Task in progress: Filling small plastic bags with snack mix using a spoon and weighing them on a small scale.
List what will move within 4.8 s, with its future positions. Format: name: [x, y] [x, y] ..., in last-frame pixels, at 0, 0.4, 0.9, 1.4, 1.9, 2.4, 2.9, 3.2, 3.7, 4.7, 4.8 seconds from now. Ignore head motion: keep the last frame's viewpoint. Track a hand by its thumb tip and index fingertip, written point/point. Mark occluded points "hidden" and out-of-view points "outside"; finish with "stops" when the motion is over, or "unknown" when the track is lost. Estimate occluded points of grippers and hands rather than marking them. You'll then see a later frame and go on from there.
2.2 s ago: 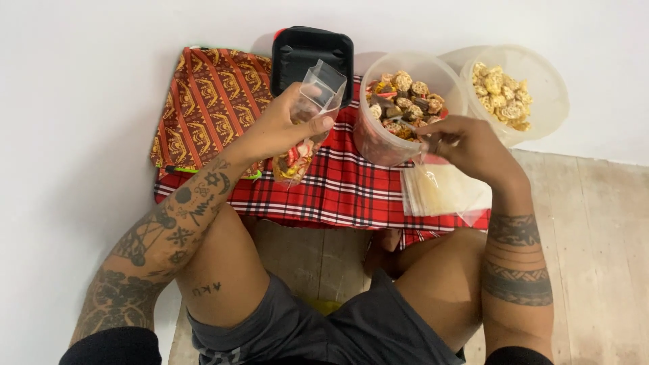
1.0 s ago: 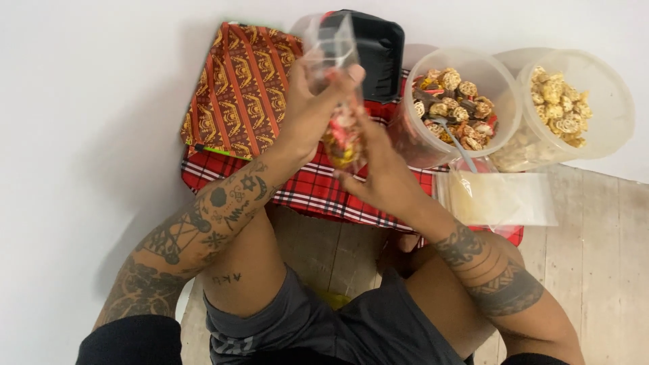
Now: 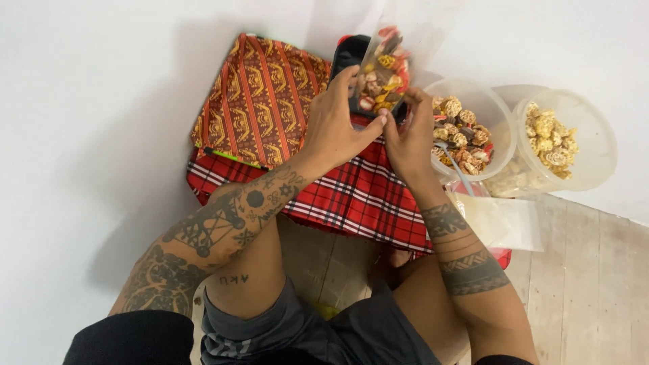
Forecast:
clear zip bag of snack mix: [391, 59] [382, 57] [378, 61] [380, 84] [380, 84] [380, 84] [380, 84] [380, 84] [375, 73] [361, 93] [364, 91]
left hand: [382, 117]/[355, 66] [385, 116]/[358, 77] [381, 117]/[358, 84] [352, 212]/[350, 196] [344, 238]/[337, 212] [336, 237]/[334, 213] [342, 219]/[351, 212] [358, 178]/[361, 159] [361, 111]/[343, 78] [379, 144]/[358, 102] [379, 145]/[359, 102]
right hand: [383, 111]/[405, 89] [371, 111]/[410, 77] [381, 116]/[393, 87] [370, 244]/[370, 233] [366, 231]/[363, 217] [370, 227]/[366, 214] [377, 218]/[372, 225] [376, 206]/[375, 194] [384, 113]/[400, 97] [492, 149]/[493, 138] [493, 172]/[481, 158]

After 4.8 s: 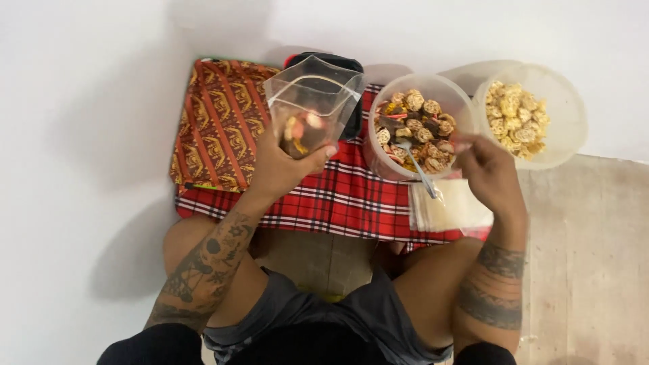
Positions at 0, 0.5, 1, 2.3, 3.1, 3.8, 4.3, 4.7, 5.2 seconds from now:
clear zip bag of snack mix: [309, 112] [309, 114] [330, 130] [344, 142] [351, 157] [353, 153] [351, 165] [355, 182] [351, 182]
metal spoon: [419, 168] [424, 163] [436, 141] [424, 139] [437, 142] [430, 145] [443, 139] [450, 135] [407, 143]
left hand: [338, 154]/[313, 116] [333, 150]/[311, 115] [346, 160]/[331, 131] [357, 166]/[345, 137] [365, 170]/[349, 154] [366, 167]/[350, 151] [367, 178]/[354, 164] [365, 183]/[353, 176] [371, 185]/[358, 172]
right hand: [462, 155]/[450, 142] [428, 179]/[416, 157] [453, 135]/[446, 133] [429, 141]/[427, 139] [464, 132]/[453, 137] [451, 137]/[442, 137] [480, 130]/[466, 129] [493, 127]/[477, 126] [441, 134]/[431, 135]

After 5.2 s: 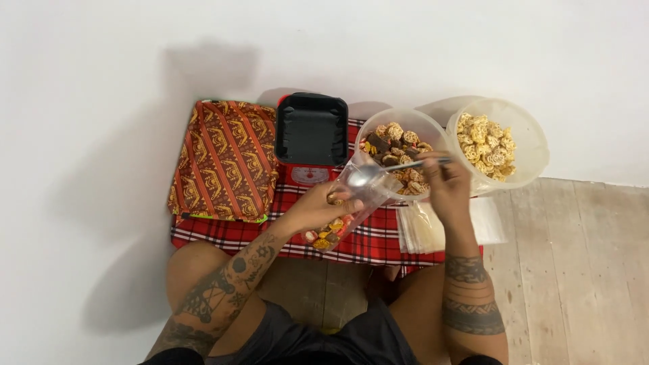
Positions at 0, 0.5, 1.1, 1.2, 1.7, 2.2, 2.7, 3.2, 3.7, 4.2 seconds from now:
metal spoon: [396, 167] [392, 173] [392, 173] [380, 184] [386, 180] [381, 182] stops
left hand: [365, 206]/[353, 197] [344, 177]/[347, 209] [344, 178]/[347, 211] [346, 175]/[351, 212] [343, 174]/[345, 193] stops
right hand: [425, 159]/[417, 160] [419, 166]/[422, 160] [438, 168]/[423, 166] [411, 180]/[401, 181] [429, 174]/[415, 174] [423, 175]/[411, 176] [421, 171]/[407, 171] [408, 178]/[396, 177] [415, 175]/[405, 173] [406, 179]/[397, 178]

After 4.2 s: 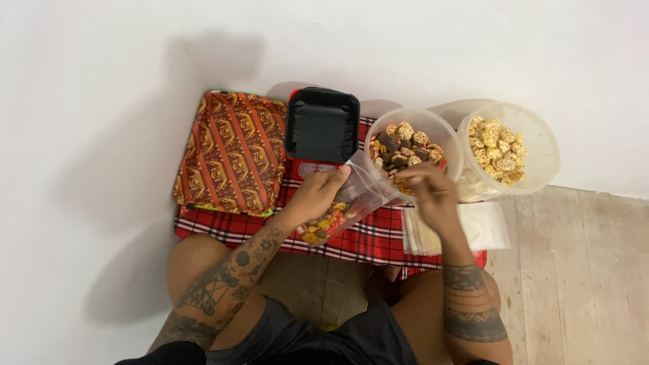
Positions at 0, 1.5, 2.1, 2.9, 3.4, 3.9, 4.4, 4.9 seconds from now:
clear zip bag of snack mix: [346, 201] [343, 204] [334, 195] [341, 195] [341, 196] [339, 201] [341, 208] [338, 202]
metal spoon: [383, 181] [380, 187] [478, 152] [438, 166] [436, 176] [437, 163] [372, 192] [449, 146]
left hand: [342, 170]/[348, 190] [337, 170]/[342, 195] [328, 162]/[338, 184] [332, 157]/[345, 187] [333, 159]/[346, 184] [341, 166]/[345, 191] [348, 172]/[350, 192] [336, 165]/[343, 192]
right hand: [411, 178]/[402, 177] [411, 183]/[404, 179] [533, 160]/[521, 151] [471, 165]/[464, 162] [471, 171]/[463, 169] [479, 159]/[470, 155] [397, 185]/[387, 185] [502, 153]/[493, 149]

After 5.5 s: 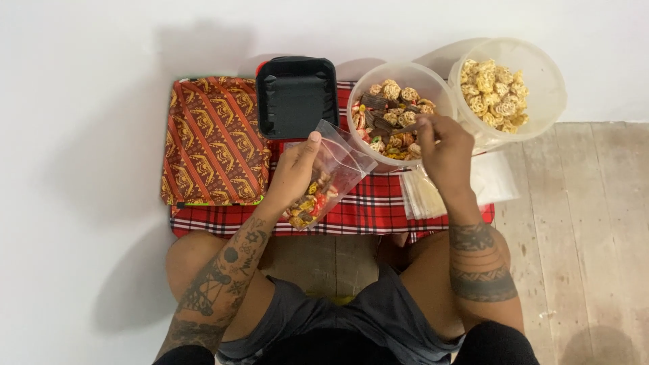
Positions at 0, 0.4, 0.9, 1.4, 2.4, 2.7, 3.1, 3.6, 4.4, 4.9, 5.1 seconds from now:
clear zip bag of snack mix: [327, 176] [322, 177] [325, 190] [318, 195] [335, 178] [337, 174] [325, 162] [336, 179] [313, 164] [321, 152] [321, 152]
metal spoon: [408, 128] [431, 117] [355, 163] [353, 172] [338, 175] [340, 165] [358, 141] [375, 140] [467, 97] [405, 137] [412, 131]
left hand: [316, 130]/[323, 172] [318, 135]/[331, 165] [328, 147]/[334, 182] [332, 147]/[343, 171] [320, 179]/[330, 157] [341, 199]/[318, 144] [335, 189]/[320, 151] [360, 188]/[352, 157] [333, 172]/[324, 143] [346, 168]/[328, 130] [347, 166]/[329, 129]
right hand: [422, 120]/[415, 124] [469, 108]/[455, 105] [373, 152]/[364, 153] [378, 155]/[368, 158] [346, 170]/[339, 173] [351, 161]/[344, 159] [386, 140]/[376, 137] [416, 126]/[403, 127] [523, 105]/[511, 96] [416, 135]/[409, 137] [440, 120]/[430, 118]

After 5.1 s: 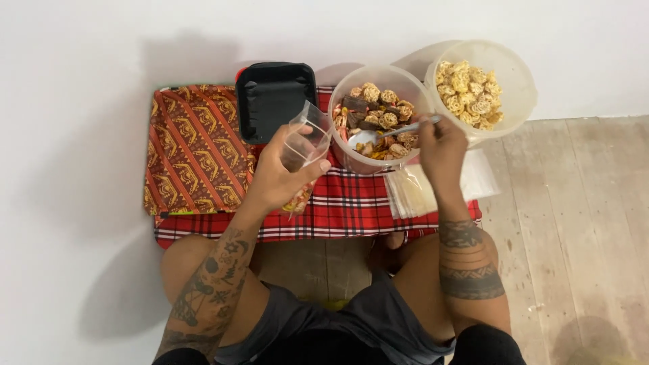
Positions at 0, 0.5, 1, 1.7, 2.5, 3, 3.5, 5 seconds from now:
clear zip bag of snack mix: [304, 154] [311, 169] [305, 180] [314, 172] [307, 176] [302, 176] stops
metal spoon: [396, 131] [415, 121] [349, 149] [357, 151] [350, 147] [362, 132] [386, 126] [410, 107]
left hand: [330, 167]/[312, 131] [337, 186]/[315, 155] [335, 185]/[318, 157] [333, 187]/[317, 153] [331, 187]/[318, 152] [329, 180]/[310, 149] [329, 180]/[310, 147] [326, 186]/[308, 150]
right hand: [423, 120]/[412, 118] [456, 106]/[444, 105] [373, 144]/[365, 144] [385, 147]/[377, 145] [378, 141]/[368, 139] [403, 121]/[395, 131] [394, 125]/[391, 127] [445, 96]/[433, 95]

